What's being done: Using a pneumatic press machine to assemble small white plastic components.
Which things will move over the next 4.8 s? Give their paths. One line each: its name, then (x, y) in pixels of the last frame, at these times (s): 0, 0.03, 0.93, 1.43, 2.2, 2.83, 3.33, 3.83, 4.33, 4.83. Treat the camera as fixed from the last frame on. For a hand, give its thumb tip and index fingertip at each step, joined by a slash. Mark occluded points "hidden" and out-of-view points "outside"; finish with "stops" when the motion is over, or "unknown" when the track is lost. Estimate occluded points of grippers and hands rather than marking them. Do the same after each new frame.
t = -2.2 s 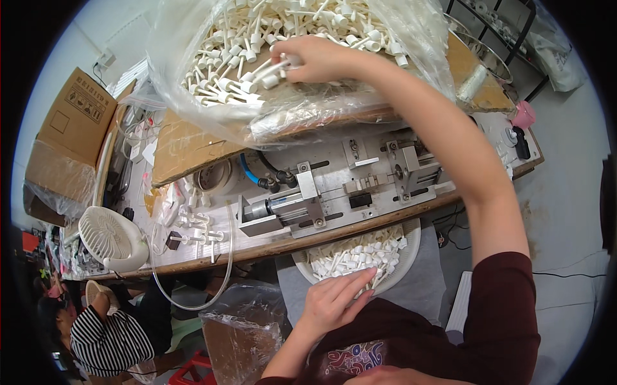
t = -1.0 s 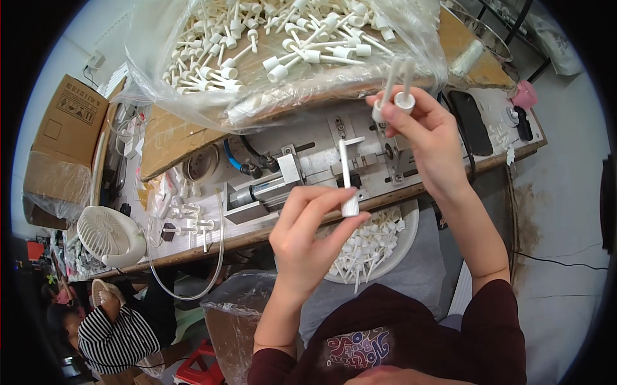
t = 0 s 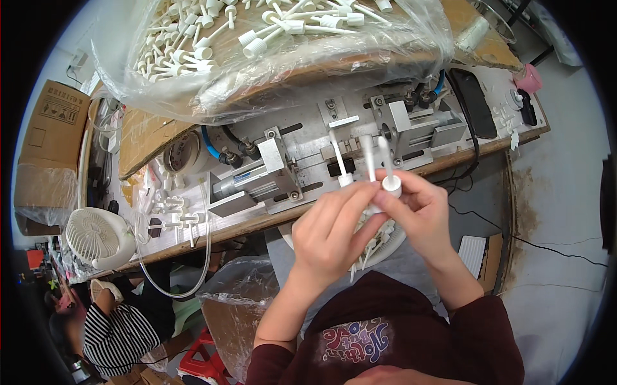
white plastic applicator cap: (370, 171) (373, 174) (339, 151) hidden hidden hidden hidden hidden hidden hidden
white plastic applicator cap: (389, 171) (387, 172) (398, 164) (319, 163) (336, 147) (338, 159) hidden hidden hidden hidden
white plastic applicator cap: hidden hidden hidden hidden hidden (355, 65) (342, 174) (336, 150) (342, 176) hidden
white plastic applicator cap: hidden hidden hidden hidden hidden (372, 67) (381, 180) (398, 206) (373, 197) (336, 150)
white plastic applicator cap: hidden hidden hidden hidden hidden hidden (388, 130) (402, 145) (389, 149) (400, 188)
white plastic applicator cap: hidden hidden hidden hidden hidden (383, 27) (406, 160) (418, 173) (409, 166) (426, 185)
left hand: (371, 205)/(366, 183) (373, 207)/(368, 185) (355, 195)/(350, 174) (340, 204)/(345, 178) (348, 191)/(347, 174) (362, 195)/(349, 166) (351, 206)/(346, 182) (350, 191)/(347, 173) (364, 232)/(375, 207) (345, 193)/(346, 174)
right hand: (380, 189)/(377, 167) (375, 193)/(373, 171) (391, 194)/(380, 190) (348, 191)/(345, 177) (335, 26)/(338, 20) (346, 33)/(344, 55) (384, 144)/(371, 158) (393, 162)/(389, 184) (386, 162)/(374, 188) (398, 176)/(368, 192)

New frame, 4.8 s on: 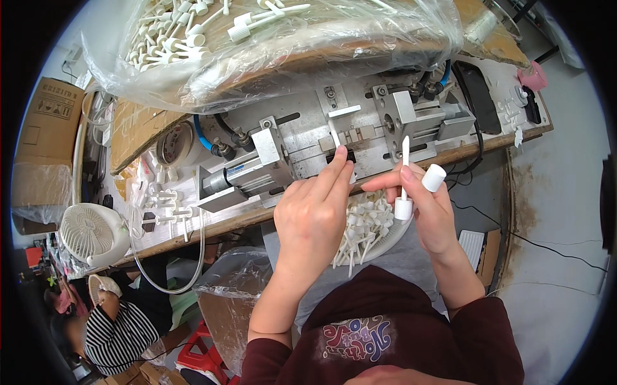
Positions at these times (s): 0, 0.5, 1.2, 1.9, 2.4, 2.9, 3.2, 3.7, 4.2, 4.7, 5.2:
white plastic applicator cap: (336, 141) (341, 159) hidden hidden hidden hidden hidden hidden hidden hidden hidden
white plastic applicator cap: (404, 183) (402, 187) (337, 141) hidden hidden hidden hidden hidden hidden hidden hidden
white plastic applicator cap: (432, 180) (429, 187) (447, 197) (332, 170) (342, 148) (337, 137) (338, 136) (344, 157) hidden hidden hidden
white plastic applicator cap: hidden hidden hidden hidden hidden hidden hidden outside (359, 197) (337, 140) (341, 152)
white plastic applicator cap: hidden hidden hidden hidden hidden hidden hidden outside (403, 123) (400, 178) (395, 188)
left hand: (345, 186)/(347, 166) (379, 218)/(380, 194) (351, 183)/(350, 165) (347, 216)/(337, 183) (353, 192)/(351, 174) (354, 184)/(350, 167) (352, 183)/(348, 167) (351, 195)/(348, 174) (360, 230)/(355, 197) (349, 185)/(348, 165) (373, 212)/(368, 182)
right hand: (402, 169)/(370, 185) (399, 175)/(366, 172) (389, 204)/(382, 184) (346, 77)/(314, 41) (262, 20)/(265, 2) (254, 17)/(255, 2) (256, 14)/(249, 5) outside (393, 160)/(380, 142) (403, 166)/(399, 148) (399, 184)/(392, 164)

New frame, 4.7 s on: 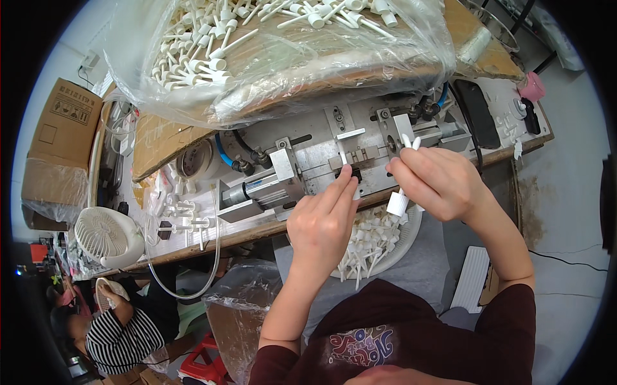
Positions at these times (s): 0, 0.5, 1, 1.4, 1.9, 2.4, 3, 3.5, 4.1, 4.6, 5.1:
white plastic applicator cap: (400, 193) (395, 202) (353, 187) (345, 163) (346, 166) hidden hidden hidden hidden hidden hidden
white plastic applicator cap: hidden hidden hidden (419, 208) (406, 210) (345, 186) (345, 161) (351, 179) hidden hidden hidden
white plastic applicator cap: hidden hidden hidden hidden hidden hidden (399, 161) (374, 169) (349, 167) (349, 163) (353, 213)
left hand: (355, 201)/(354, 183) (377, 225)/(372, 197) (362, 220)/(354, 200) (353, 201)/(353, 185) (367, 212)/(360, 191) (359, 215)/(352, 195) (357, 200)/(356, 185) (359, 211)/(355, 194) (339, 264)/(332, 252) outside (331, 343)/(300, 319)
right hand: (403, 182)/(398, 165) (400, 198)/(392, 180) (393, 183)/(377, 161) (387, 186)/(399, 170) (393, 191)/(393, 180) (380, 182)/(388, 167) (417, 174)/(406, 135) (382, 185)/(381, 169) (356, 204)/(352, 188) (354, 202)/(352, 187) (354, 233)/(350, 213)

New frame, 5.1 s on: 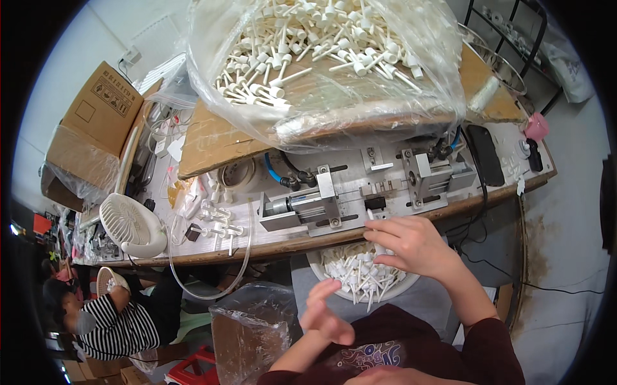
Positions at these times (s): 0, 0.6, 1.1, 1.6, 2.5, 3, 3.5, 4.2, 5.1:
white plastic applicator cap: hidden hidden (318, 136) (276, 167) hidden hidden (249, 206) (371, 186) hidden
white plastic applicator cap: hidden hidden hidden hidden hidden hidden hidden (300, 91) (375, 189)
left hand: (347, 347)/(326, 316) (330, 305)/(316, 285) (329, 301)/(316, 282) (331, 298)/(318, 280) (274, 171)/(275, 154) (271, 171)/(270, 160) (268, 237)/(256, 215) (379, 225)/(380, 210) (380, 228)/(375, 203)
right hand: (375, 251)/(374, 233) (233, 86)/(244, 68) (281, 98)/(273, 89) (302, 119)/(293, 106) (383, 293)/(380, 290) (378, 295)/(375, 292) (349, 90)/(342, 74) (323, 87)/(324, 81) (388, 176)/(380, 159)

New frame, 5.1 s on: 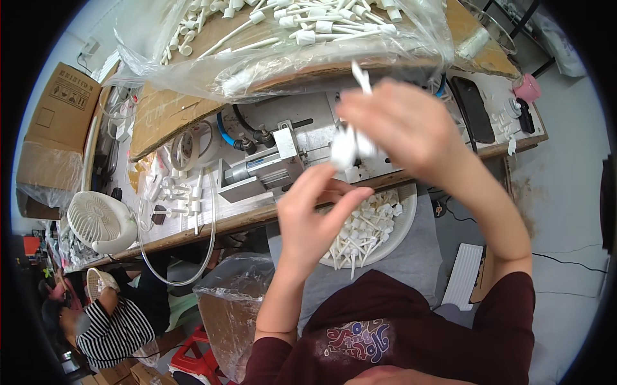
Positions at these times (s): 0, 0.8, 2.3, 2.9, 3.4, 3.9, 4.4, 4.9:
white plastic applicator cap: (365, 141) (409, 187) (343, 146) hidden hidden hidden hidden hidden
white plastic applicator cap: (363, 83) (424, 167) (384, 162) (344, 153) (348, 155) hidden hidden hidden
left hand: (355, 191)/(347, 161) (353, 185)/(353, 169) (351, 186)/(350, 167) (372, 264)/(369, 240) (374, 270)/(371, 252) (373, 273)/(370, 259) (371, 272)/(367, 258) (359, 245)/(350, 225)
right hand: (361, 128)/(348, 107) (401, 174)/(412, 163) (385, 195)/(388, 174) (360, 183)/(355, 173) (365, 154)/(368, 136) (347, 32)/(343, 11) (341, 12)/(332, 4) (361, 17)/(352, 21)

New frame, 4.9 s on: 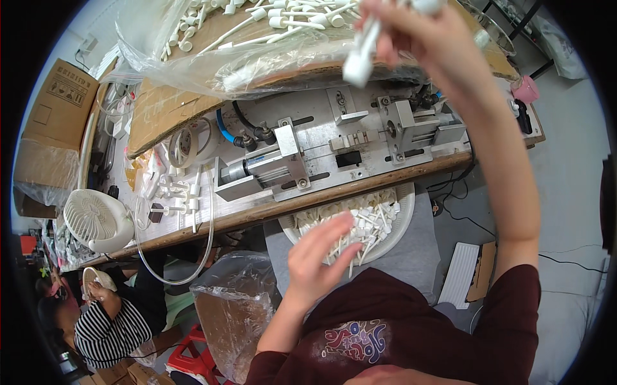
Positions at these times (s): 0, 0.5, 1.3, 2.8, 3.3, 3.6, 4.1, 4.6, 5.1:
white plastic applicator cap: (361, 60) (379, 204) (347, 144) hidden hidden hidden hidden hidden hidden
white plastic applicator cap: hidden (434, 131) (440, 210) (350, 157) hidden hidden hidden hidden hidden
white plastic applicator cap: hidden (452, 142) (445, 191) (401, 220) (346, 143) hidden hidden hidden hidden
white plastic applicator cap: hidden hidden (426, 149) (407, 156) (421, 150) (412, 181) (396, 204) hidden hidden
white plastic applicator cap: hidden (439, 159) hidden hidden (443, 188) (449, 179) (415, 186) (431, 167) (425, 173)
left hand: (361, 243)/(352, 222) (375, 239)/(377, 213) (356, 183)/(355, 164) (398, 254)/(404, 223) (352, 184)/(355, 165) (354, 185)/(356, 164) (386, 243)/(380, 200) (356, 206)/(351, 187) (357, 225)/(359, 213)
right hand: (371, 16)/(362, 19) (407, 147)/(399, 146) (409, 174)/(413, 162) (392, 188)/(391, 164) (417, 172)/(416, 161) (435, 175)/(423, 173) (415, 173)/(383, 153) (422, 163)/(401, 153) (436, 185)/(418, 146)

